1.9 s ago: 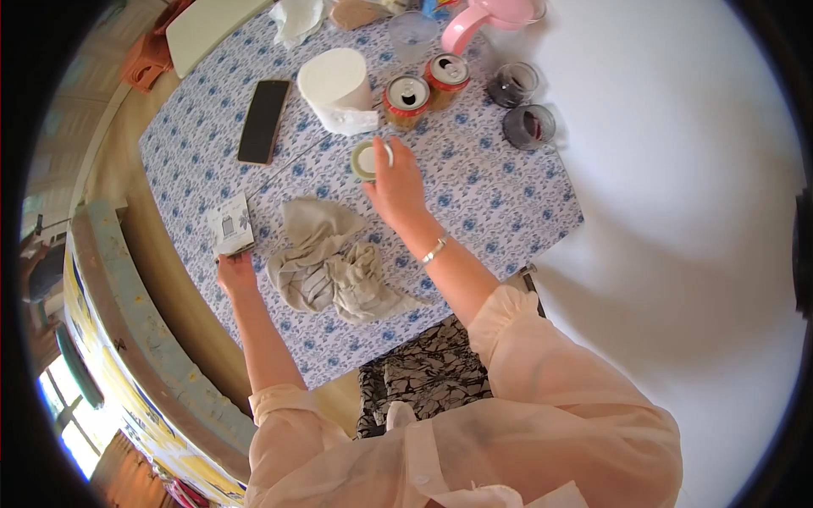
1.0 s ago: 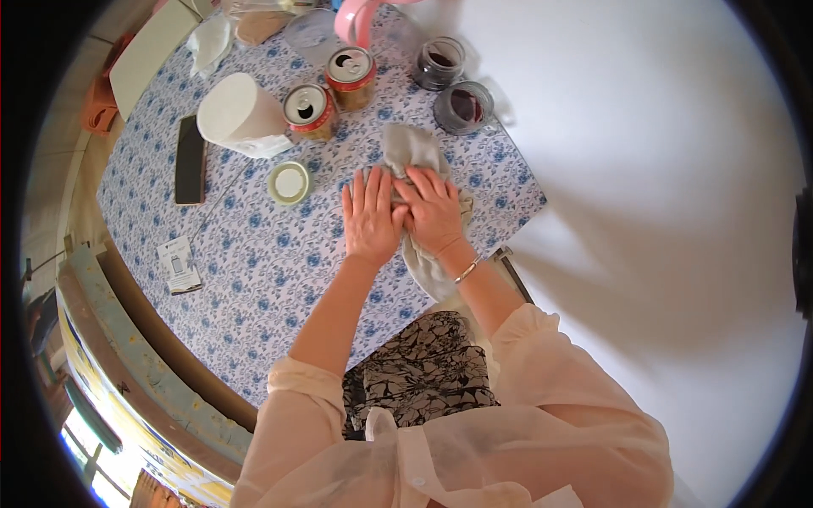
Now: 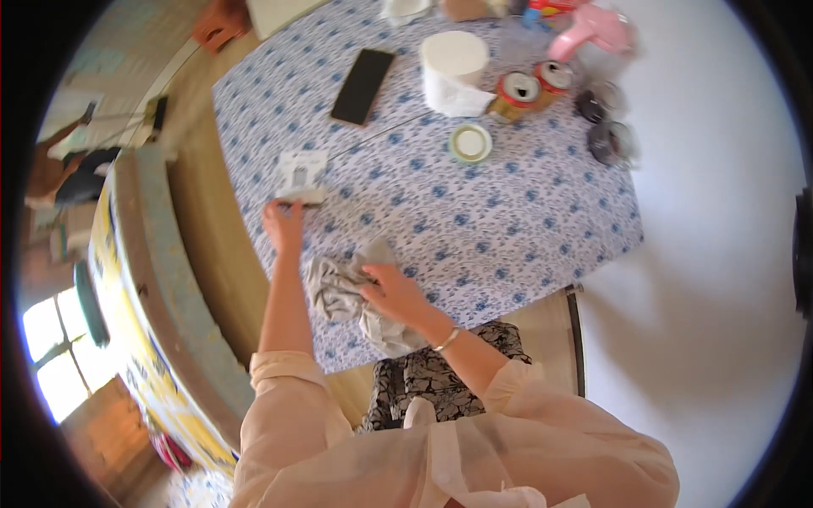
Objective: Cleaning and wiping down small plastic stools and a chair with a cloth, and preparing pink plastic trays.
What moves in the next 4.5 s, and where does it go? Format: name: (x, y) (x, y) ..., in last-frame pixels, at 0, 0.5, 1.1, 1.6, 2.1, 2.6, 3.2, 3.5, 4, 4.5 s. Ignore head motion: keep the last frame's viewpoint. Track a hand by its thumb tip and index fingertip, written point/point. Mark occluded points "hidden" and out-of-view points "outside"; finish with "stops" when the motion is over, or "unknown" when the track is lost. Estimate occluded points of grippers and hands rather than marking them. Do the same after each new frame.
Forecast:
grey-beige cleaning cloth: (361, 295) (372, 283) (372, 283) (372, 283) (372, 283) (372, 283) (372, 283) (373, 299) (425, 234) (468, 176)
small jar with pale green lid: (470, 142) (470, 142) (470, 142) (470, 142) (470, 142) (470, 142) (470, 142) (470, 142) (520, 149) (545, 144)
flat white printed packet: (301, 177) (364, 208) (529, 199) (567, 205) (582, 157) (584, 148) (587, 168) stops
glass mug of dark drink: (611, 144) (611, 144) (606, 142) (619, 154) (608, 164) (608, 149) stops
left hand: (297, 202)/(280, 202) (374, 224)/(337, 204) (530, 218)/(505, 183) (549, 238)/(551, 193) (581, 198)/(574, 156) (589, 185)/(579, 138) (480, 209)/(482, 187) (350, 288)/(335, 267) (428, 224)/(417, 198) (486, 166)/(476, 141)
right hand: (365, 287)/(366, 262) (575, 200)/(577, 196) (614, 173)/(615, 169) (612, 182)/(607, 187) (602, 195)/(600, 203) (607, 178)/(606, 187) (607, 201)/(606, 202) (483, 190)/(504, 165) (500, 162)/(531, 136) (494, 209)/(506, 178)

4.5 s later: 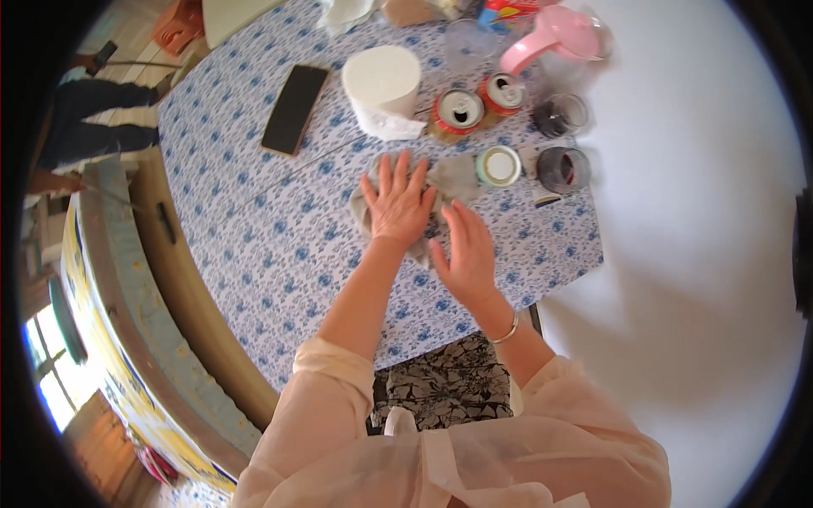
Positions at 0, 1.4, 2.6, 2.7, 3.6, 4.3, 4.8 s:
grey-beige cleaning cloth: (406, 207) (473, 291) (376, 340) (387, 334) (364, 407) (304, 478) (291, 484)
left hand: (431, 189)/(421, 161) (469, 290)/(494, 276) (366, 350)/(371, 332) (376, 344)/(385, 325) (332, 398)/(346, 384) (286, 458)/(291, 446) (258, 470)/(266, 462)
right hand: (436, 239)/(449, 207) (471, 291)/(497, 269) (395, 340)/(382, 328) (410, 332)/(399, 317) (358, 393)/(354, 378) (301, 476)/(310, 460) (303, 486)/(307, 472)

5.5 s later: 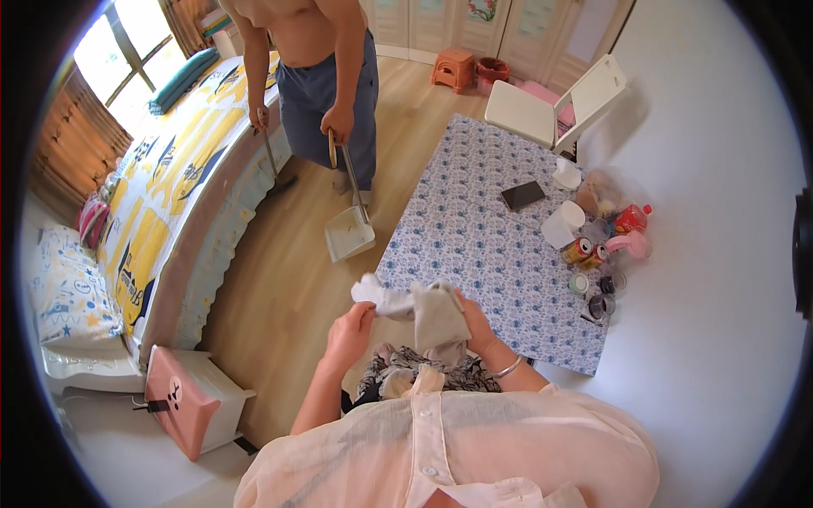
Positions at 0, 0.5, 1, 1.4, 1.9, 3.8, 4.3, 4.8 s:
grey-beige cleaning cloth: (426, 317) (459, 302) (475, 289) (468, 281) (426, 284) (369, 238) (367, 216) (387, 156)
left hand: (371, 314)/(369, 304) (373, 349)/(369, 338) (330, 355)/(321, 347) (300, 382)/(292, 378) (262, 384)/(259, 381) unknown
right hand: (448, 294)/(430, 298) (476, 274)/(456, 272) (497, 261)/(481, 267) (484, 253)/(467, 258) (438, 256)/(426, 260) (385, 221)/(376, 234) (386, 206)/(380, 218) (401, 147)/(393, 158)

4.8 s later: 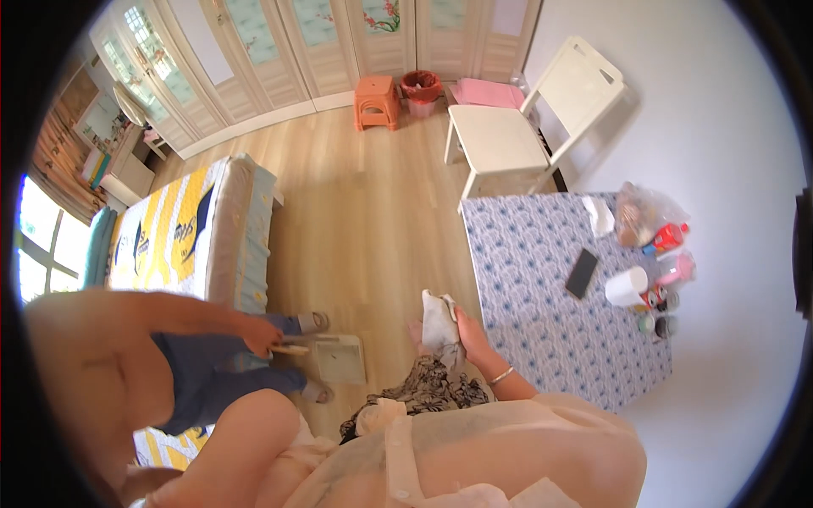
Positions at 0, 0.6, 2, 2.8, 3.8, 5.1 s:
grey-beige cleaning cloth: (438, 323) (426, 231) (392, 91) (364, 81) (352, 69) (366, 102)
right hand: (455, 307)/(443, 317) (439, 212)/(428, 228) (400, 84)/(399, 100) (366, 78)/(371, 82) (351, 64)/(357, 68) (371, 99)/(370, 106)

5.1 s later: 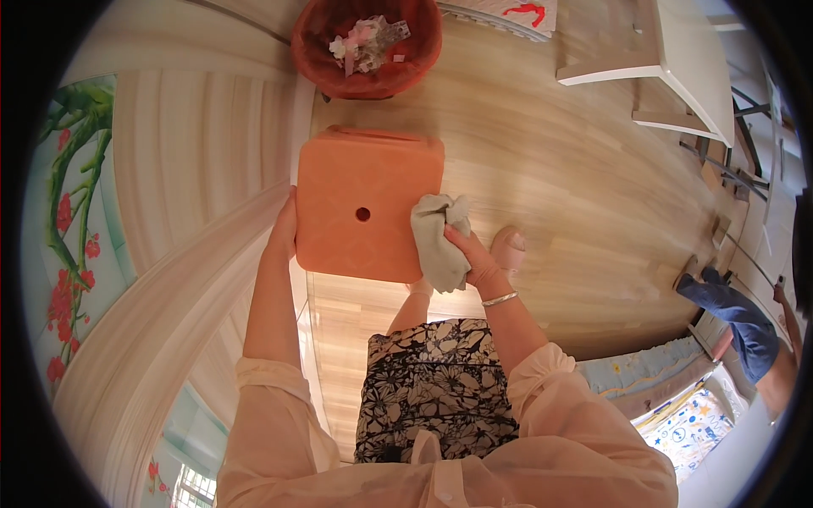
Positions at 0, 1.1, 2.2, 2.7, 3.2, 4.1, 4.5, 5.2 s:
grey-beige cleaning cloth: (440, 237) (761, 286) hidden hidden (712, 474) hidden (678, 498) (648, 395)
orange plastic stool: (367, 207) (693, 344) hidden (710, 474) (717, 455) (694, 437) (737, 422) (665, 387)
left hand: (297, 186)/(315, 192) (689, 339)/(662, 276) unknown
right hand: (445, 226)/(437, 218) (730, 321)/(759, 289) unknown

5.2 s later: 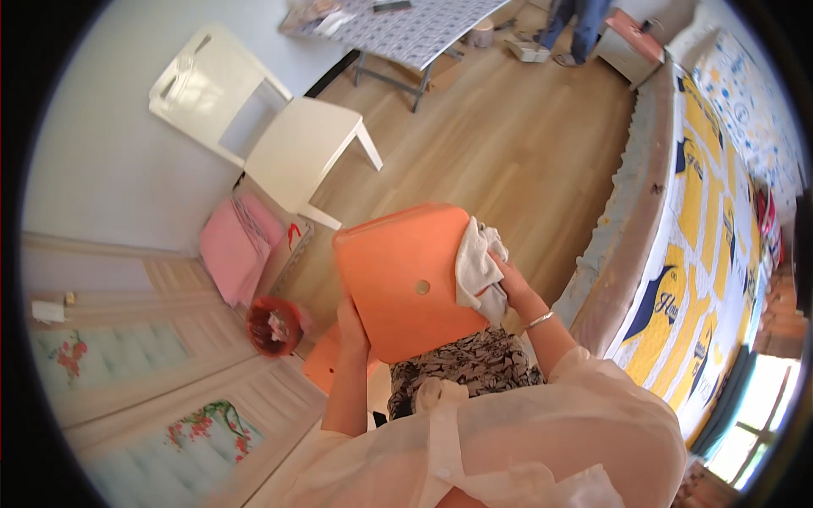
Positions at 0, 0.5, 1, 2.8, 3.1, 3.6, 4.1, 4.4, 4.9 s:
grey-beige cleaning cloth: (480, 268) (446, 275) (432, 276) (404, 284) (420, 236) (417, 229) (394, 241) (359, 153) (354, 126)
left hand: (345, 286)/(366, 276) (386, 294)/(380, 294) (376, 292)/(375, 295) (422, 313)/(425, 314) (424, 295)/(427, 298) (414, 290)/(417, 295) (378, 296)/(381, 301) (365, 293)/(368, 297) (293, 221)/(294, 230)
right hand: (489, 248)/(480, 252) (447, 264)/(454, 261) (432, 264)/(438, 263) (410, 278)/(407, 288) (424, 225)/(420, 233) (422, 216)/(420, 231) (396, 232)/(400, 228) (353, 153)/(359, 149) (350, 126)/(358, 112)

